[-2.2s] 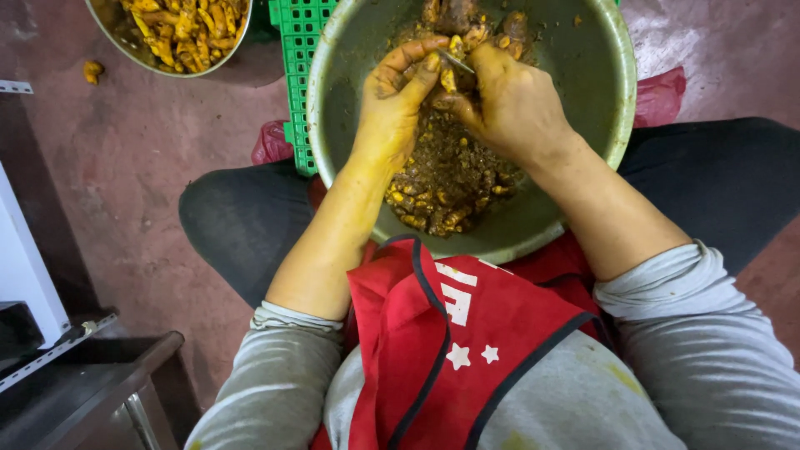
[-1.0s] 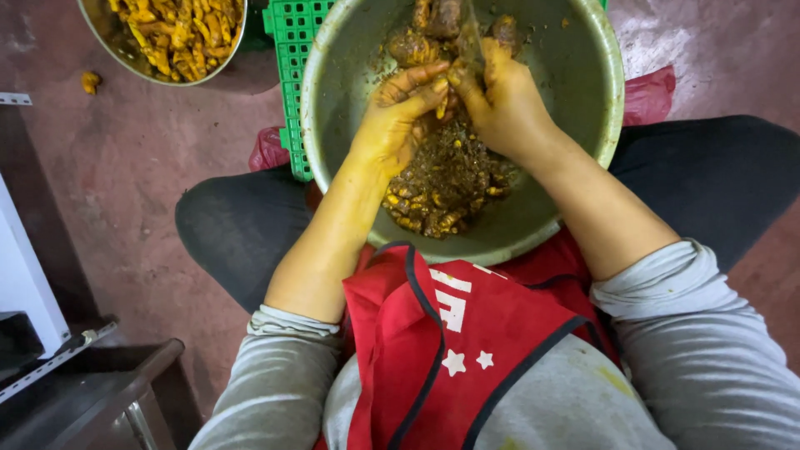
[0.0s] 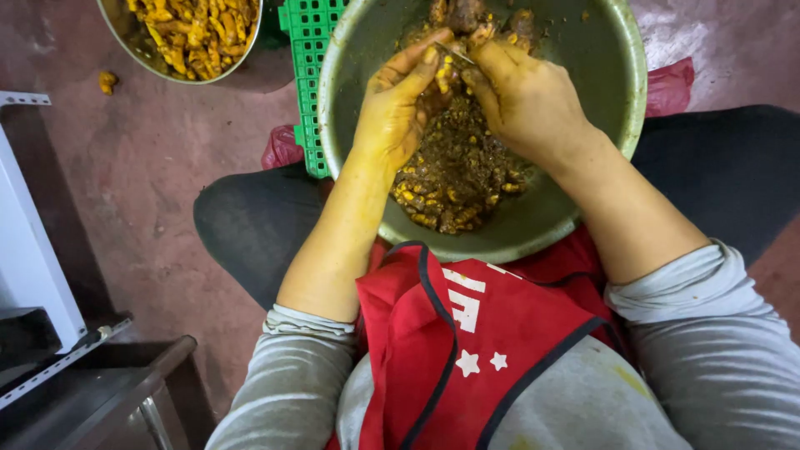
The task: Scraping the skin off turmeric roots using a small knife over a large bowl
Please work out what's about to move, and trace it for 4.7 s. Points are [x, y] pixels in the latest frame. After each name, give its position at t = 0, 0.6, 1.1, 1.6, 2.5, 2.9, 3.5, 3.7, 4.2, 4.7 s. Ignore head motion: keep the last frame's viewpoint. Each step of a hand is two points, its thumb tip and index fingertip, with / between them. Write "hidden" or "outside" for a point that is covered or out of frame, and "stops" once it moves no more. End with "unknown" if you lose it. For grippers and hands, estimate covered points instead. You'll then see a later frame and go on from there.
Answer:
small knife: [460, 56] [451, 72] [468, 63] [464, 85] [473, 44] [462, 72] [470, 59] [467, 73] [476, 49] [477, 60]
small turmeric root piece: [445, 74] [449, 68] [454, 61] [448, 63] [454, 62] [454, 56] [461, 76] [460, 63] stops
left hand: [439, 59]/[445, 32] [441, 66]/[438, 43] [443, 54]/[444, 36] [435, 45]/[449, 32] [456, 77]/[449, 20] [448, 74]/[452, 32] [457, 75]/[458, 38] [454, 77]/[456, 37] [453, 71]/[456, 32] [452, 69]/[455, 36]
right hand: [470, 74]/[478, 61] [448, 96]/[484, 86] [452, 89]/[494, 76] [457, 97]/[488, 94] [453, 86]/[482, 47] [456, 92]/[490, 75] [454, 99]/[490, 70] [455, 92]/[490, 83] [456, 96]/[490, 54] [449, 97]/[489, 62]

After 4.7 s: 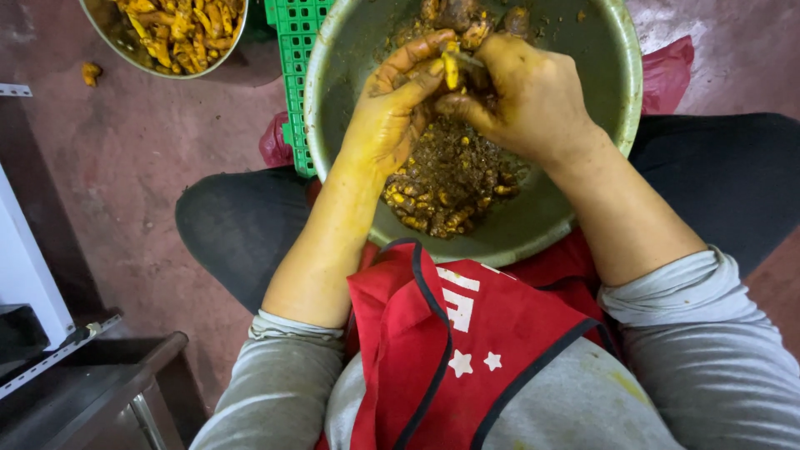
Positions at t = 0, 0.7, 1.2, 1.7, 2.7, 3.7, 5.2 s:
small knife: [470, 63] [452, 75] [485, 34] [458, 78] [455, 81] [452, 66] [458, 62]
small turmeric root piece: [450, 67] [449, 62] [448, 60] [451, 59] [448, 56] [435, 57] [447, 52]
right hand: [441, 101]/[482, 66] [447, 94]/[471, 75] [490, 56]/[496, 55] [454, 96]/[487, 78] [444, 106]/[469, 87] [454, 80]/[451, 20] [458, 77]/[456, 22]

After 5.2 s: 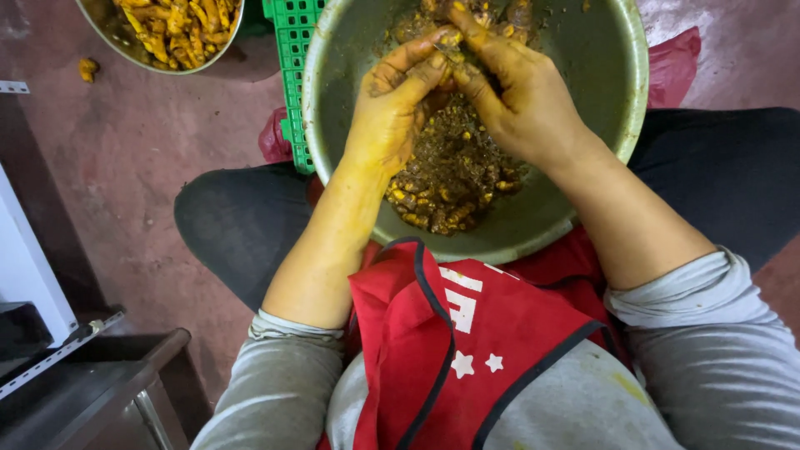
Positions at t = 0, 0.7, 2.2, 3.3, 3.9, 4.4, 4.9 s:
small knife: [458, 56] [460, 48] [479, 33] [467, 54] [462, 50] [461, 62] [462, 65]
small turmeric root piece: [446, 46] [442, 47] [458, 48] [453, 41] [446, 71] [448, 47] [450, 49]
left hand: [441, 67]/[441, 42] [444, 61]/[437, 37] [455, 65]/[444, 50] [446, 61]/[447, 37] [440, 57]/[451, 64] [429, 48]/[445, 30] [434, 51]/[445, 33]
right hand: [458, 72]/[455, 15] [462, 65]/[455, 20] [487, 57]/[462, 25] [468, 71]/[455, 22] [473, 65]/[456, 28] [459, 78]/[461, 18] [460, 81]/[458, 21]

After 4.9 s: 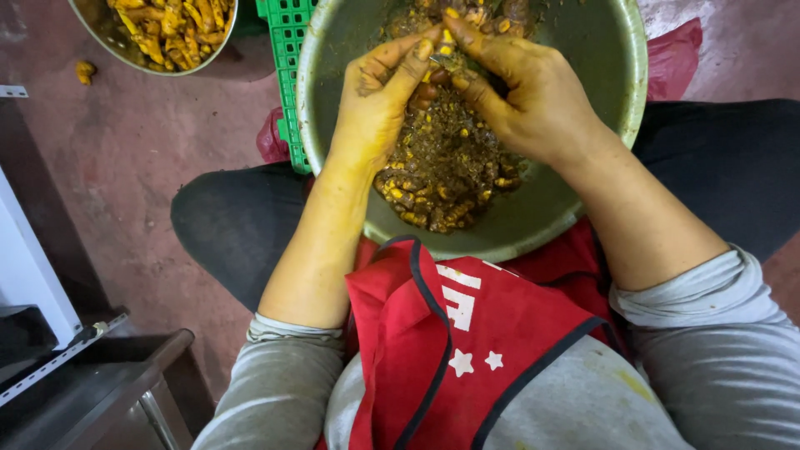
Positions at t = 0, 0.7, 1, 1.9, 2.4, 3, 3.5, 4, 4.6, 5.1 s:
small knife: [456, 64] [460, 53] [454, 52] [457, 43] [455, 49] [461, 45] [457, 68] [452, 85] [461, 63] [462, 60]
small turmeric root piece: [444, 48] [442, 62] [442, 38] [444, 55] [445, 66] [434, 54] [442, 63] [440, 60] [440, 65] [444, 66]
left hand: [428, 50]/[439, 31] [433, 55]/[443, 35] [430, 54]/[441, 31] [436, 64]/[437, 32] [437, 69]/[440, 39] [426, 54]/[431, 23] [436, 61]/[442, 41] [431, 58]/[433, 42] [436, 59]/[441, 35] [437, 62]/[443, 33]
right hand: [455, 80]/[451, 19] [466, 64]/[453, 24] [459, 69]/[450, 19] [474, 59]/[459, 11] [469, 67]/[453, 16] [475, 65]/[478, 63] [439, 99]/[483, 75] [446, 92]/[481, 84] [438, 109]/[479, 69] [439, 99]/[482, 63]

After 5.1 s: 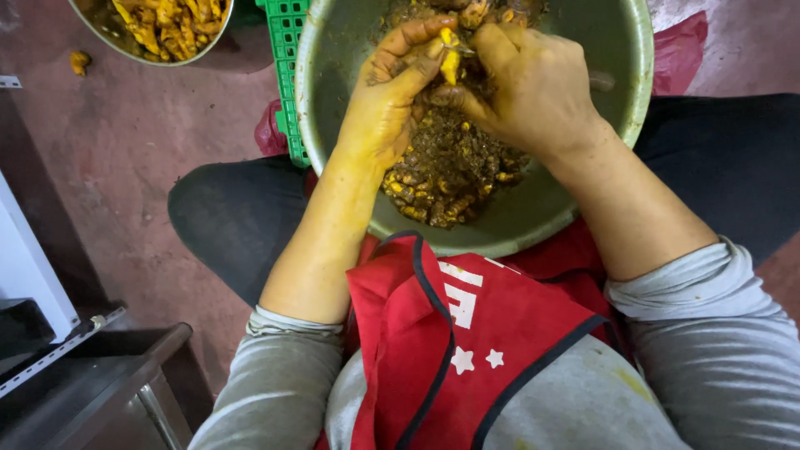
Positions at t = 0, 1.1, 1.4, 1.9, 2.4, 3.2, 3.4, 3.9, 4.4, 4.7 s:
small knife: [466, 51] [461, 46] [460, 46] [458, 35] [464, 42] [480, 15] [475, 24] [471, 32] [460, 64] [462, 70]
small turmeric root piece: [449, 56] [448, 29] [453, 31] [443, 44] [448, 29] [440, 25] [447, 27] [453, 45] [445, 42] [446, 45]
left hand: [441, 52]/[447, 22] [441, 51]/[435, 11] [445, 56]/[443, 20] [447, 59]/[445, 25] [439, 47]/[442, 16] [424, 38]/[434, 16] [433, 43]/[436, 17] [446, 58]/[438, 39] [443, 54]/[441, 18] [440, 54]/[438, 22]
right hand: [442, 91]/[487, 54] [471, 58]/[461, 3] [467, 60]/[461, 4] [472, 48]/[459, 4] [466, 55]/[457, 9] [484, 35]/[466, 21] [484, 43]/[487, 48] [459, 68]/[475, 18] [448, 77]/[479, 63] [456, 80]/[486, 71]

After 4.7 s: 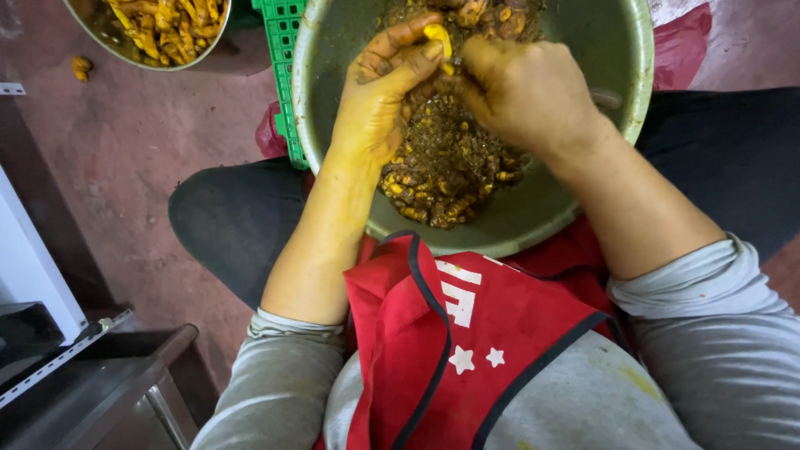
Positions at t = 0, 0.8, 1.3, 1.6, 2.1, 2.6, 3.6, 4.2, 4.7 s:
small knife: [459, 69] [461, 54] [463, 46] [453, 76] [452, 81] [450, 80] [467, 84] [476, 86] [464, 69]
left hand: [435, 53]/[433, 21] [440, 57]/[449, 20] [434, 52]/[440, 13] [438, 51]/[446, 18] [440, 55]/[445, 22] [440, 54]/[443, 25] [324, 11]/outside [398, 91]/[386, 73] [374, 124]/[388, 93]
right hand: [452, 79]/[483, 69] [443, 90]/[478, 56] [446, 91]/[483, 47] [445, 86]/[467, 60] [445, 90]/[472, 68] [448, 90]/[473, 72] [447, 103]/[478, 91] [481, 68]/[506, 33] [494, 123]/[491, 70]

